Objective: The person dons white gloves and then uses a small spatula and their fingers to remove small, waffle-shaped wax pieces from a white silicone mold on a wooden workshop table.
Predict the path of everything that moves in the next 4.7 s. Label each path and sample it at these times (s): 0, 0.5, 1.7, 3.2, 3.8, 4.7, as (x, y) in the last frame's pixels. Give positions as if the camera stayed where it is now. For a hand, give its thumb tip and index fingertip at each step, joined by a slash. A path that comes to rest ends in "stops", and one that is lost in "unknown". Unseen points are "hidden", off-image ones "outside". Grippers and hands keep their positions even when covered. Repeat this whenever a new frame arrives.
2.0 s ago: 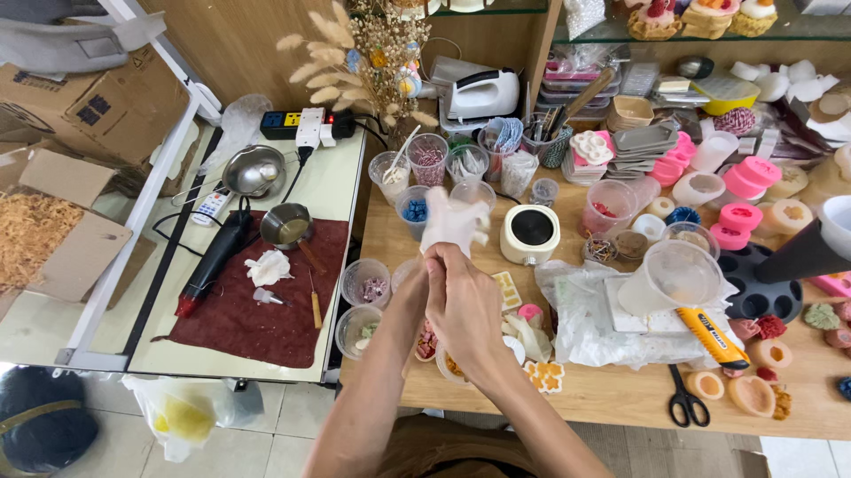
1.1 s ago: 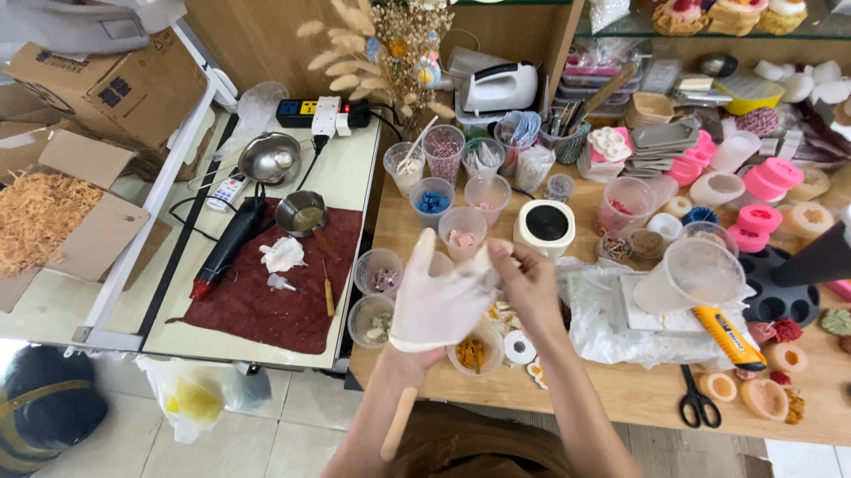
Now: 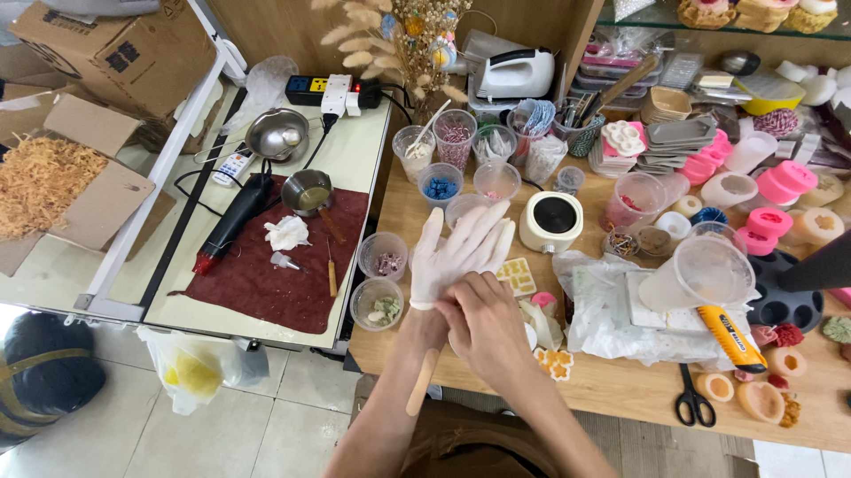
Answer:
left hand: (426, 210)/(489, 198) (435, 191)/(485, 172) (409, 192)/(496, 163) (527, 311)/(530, 285) (516, 274)/(524, 262) (504, 273)/(500, 253)
right hand: (438, 307)/(449, 303) (413, 305)/(429, 309) (474, 311)/(487, 297) (566, 262)/(567, 239) (533, 312)/(540, 304) (527, 288)/(546, 288)

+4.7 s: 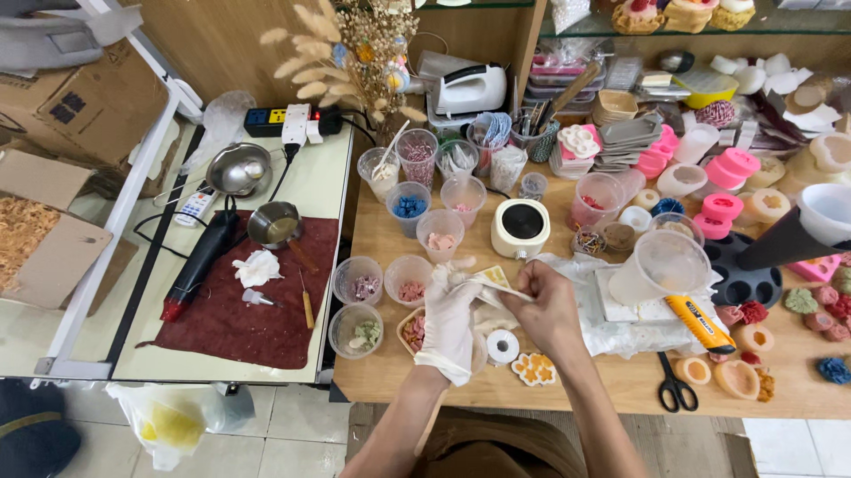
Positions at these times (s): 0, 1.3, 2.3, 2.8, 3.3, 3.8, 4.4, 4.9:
left hand: (476, 283)/(470, 263) (478, 298)/(481, 310) (503, 290)/(494, 283) (486, 284)/(473, 277) (478, 282)/(469, 279) (554, 292)/(548, 286) (436, 277)/(441, 270) (475, 292)/(483, 265)
right hand: (501, 294)/(518, 292) (560, 295)/(543, 309) (517, 297)/(522, 292) (503, 296)/(502, 292) (492, 280)/(485, 277) (494, 295)/(485, 282) (549, 292)/(536, 283) (511, 304)/(509, 289)

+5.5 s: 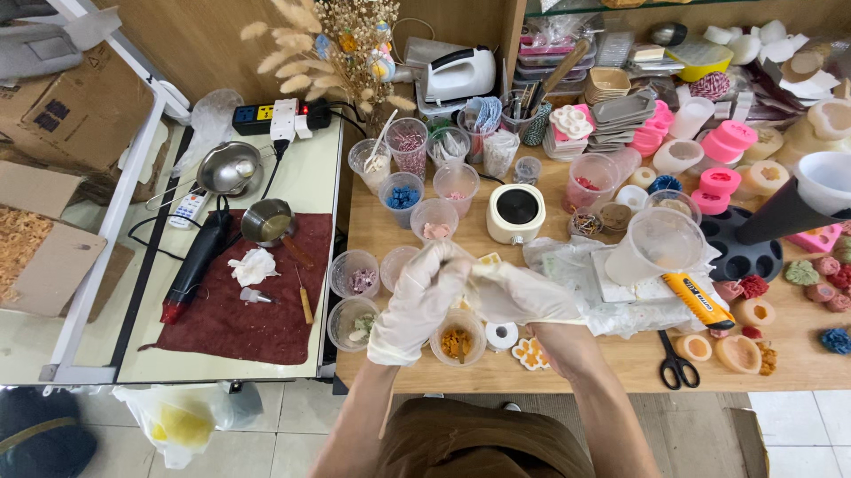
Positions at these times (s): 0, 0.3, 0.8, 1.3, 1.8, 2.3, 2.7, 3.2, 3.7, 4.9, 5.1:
left hand: (465, 268)/(471, 268) (467, 275)/(474, 268) (446, 258)/(441, 243) (473, 291)/(475, 292) (476, 294)/(477, 291) (496, 309)/(488, 308) (496, 312)/(494, 304) (482, 292)/(488, 286) (484, 320)/(493, 302) (510, 298)/(507, 288) (512, 296)/(505, 292)
right hand: (515, 286)/(496, 279) (560, 274)/(512, 263) (578, 272)/(510, 274) (569, 264)/(538, 255) (593, 265)/(538, 254) (611, 256)/(552, 241) (632, 248)/(563, 231) (619, 256)/(548, 241) (608, 265)/(543, 250) (623, 260)/(569, 244) (614, 263)/(567, 245)

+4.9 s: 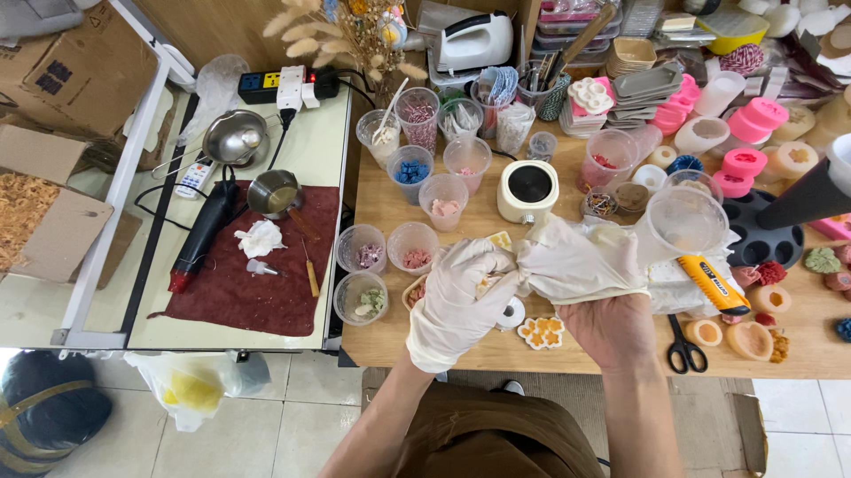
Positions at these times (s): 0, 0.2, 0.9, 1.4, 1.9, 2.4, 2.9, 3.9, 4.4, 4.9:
left hand: (513, 282)/(510, 272) (515, 280)/(508, 276) (471, 260)/(474, 261) (459, 246)/(466, 245) (575, 299)/(567, 290) (576, 293)/(571, 278) (559, 268)/(559, 259) (573, 263)/(578, 247) (607, 302)/(614, 291) (485, 205)/(497, 206)
right hand: (633, 245)/(577, 227) (623, 248)/(574, 228) (627, 243)/(552, 226) (634, 236)/(568, 221) (586, 237)/(541, 228) (574, 245)/(520, 231) (547, 235)/(514, 231) (564, 214)/(535, 189) (546, 196)/(490, 200) (504, 213)/(486, 205)

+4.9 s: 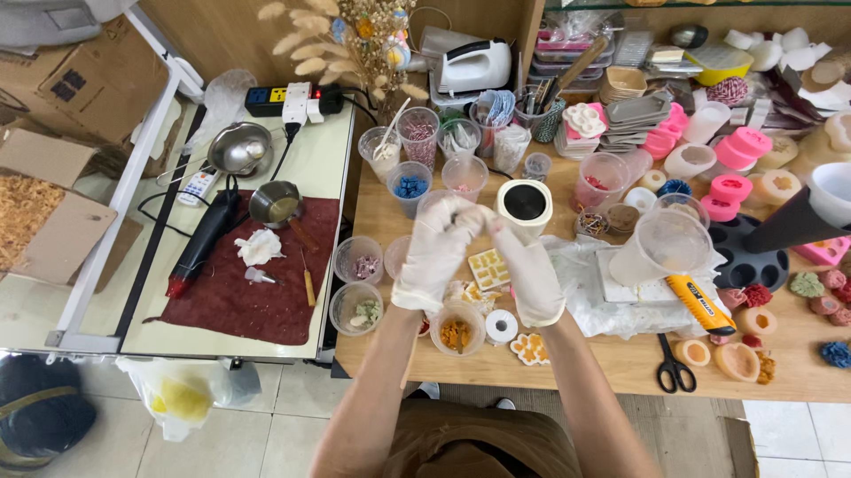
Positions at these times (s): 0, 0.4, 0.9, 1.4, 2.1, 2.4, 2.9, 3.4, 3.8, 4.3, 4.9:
left hand: (484, 216)/(495, 218) (502, 228)/(508, 206) (554, 304)/(564, 282) (546, 316)/(544, 288) (499, 279)/(493, 272) (503, 333)/(508, 308) (482, 351)/(483, 346) (516, 301)/(523, 307) (586, 315)/(574, 272) (646, 243)/(637, 235) (712, 259)/(729, 173)
right hand: (501, 224)/(483, 217) (501, 224)/(486, 216) (558, 217)/(515, 196) (555, 216)/(479, 209) (605, 201)/(540, 159) (622, 228)/(579, 172) (466, 234)/(544, 192) (620, 198)/(570, 151) (692, 191)/(635, 134) (775, 129)/(702, 82) (840, 162)/(793, 153)

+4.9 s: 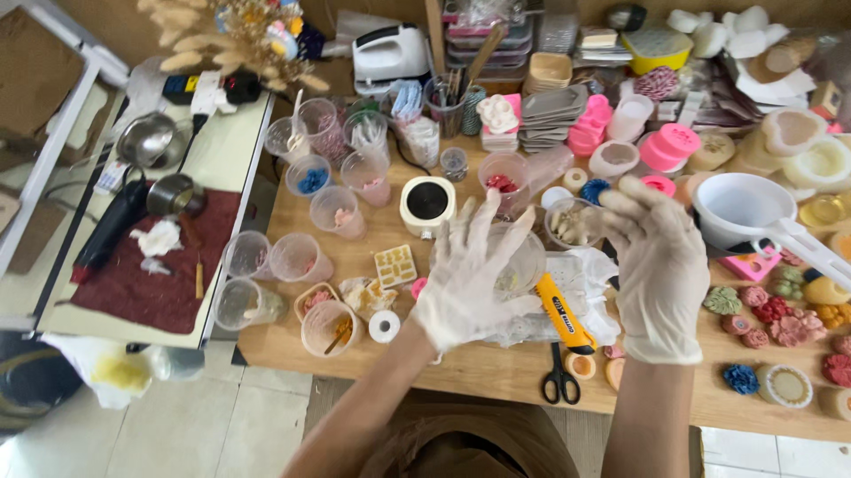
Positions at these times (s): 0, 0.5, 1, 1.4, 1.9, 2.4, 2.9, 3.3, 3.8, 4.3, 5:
large clear plastic cup: (512, 260) (352, 232) (354, 258) (347, 252) stops
square white silicone mold with yellow wax pieces: (395, 266) (395, 266) (395, 266) (393, 261) (357, 256) (325, 263) (300, 252) (296, 251) (303, 245) (314, 248) (316, 255)
yellow utility knife: (560, 308) (560, 308) (560, 308) (560, 308) (560, 308) (551, 286) (381, 280) (351, 278) (350, 271) (357, 269) (378, 265)
left hand: (536, 301)/(527, 214) (380, 246)/(343, 182) (371, 278)/(352, 221) (359, 278)/(337, 224) (341, 249)/(375, 241) (295, 250)/(338, 237) (271, 245)/(307, 230) (266, 239)/(298, 231) (284, 236)/(311, 231) (289, 237)/(320, 235) (295, 239)/(323, 239)
right hand: (668, 203)/(635, 184) (620, 235)/(597, 224) (398, 274)/(422, 251) (381, 280)/(420, 232) (345, 275)/(404, 222) (556, 321)/(563, 278) (396, 304)/(392, 263) (362, 294)/(358, 273) (356, 287)/(353, 267) (359, 284)/(358, 265) (381, 281)/(384, 263)

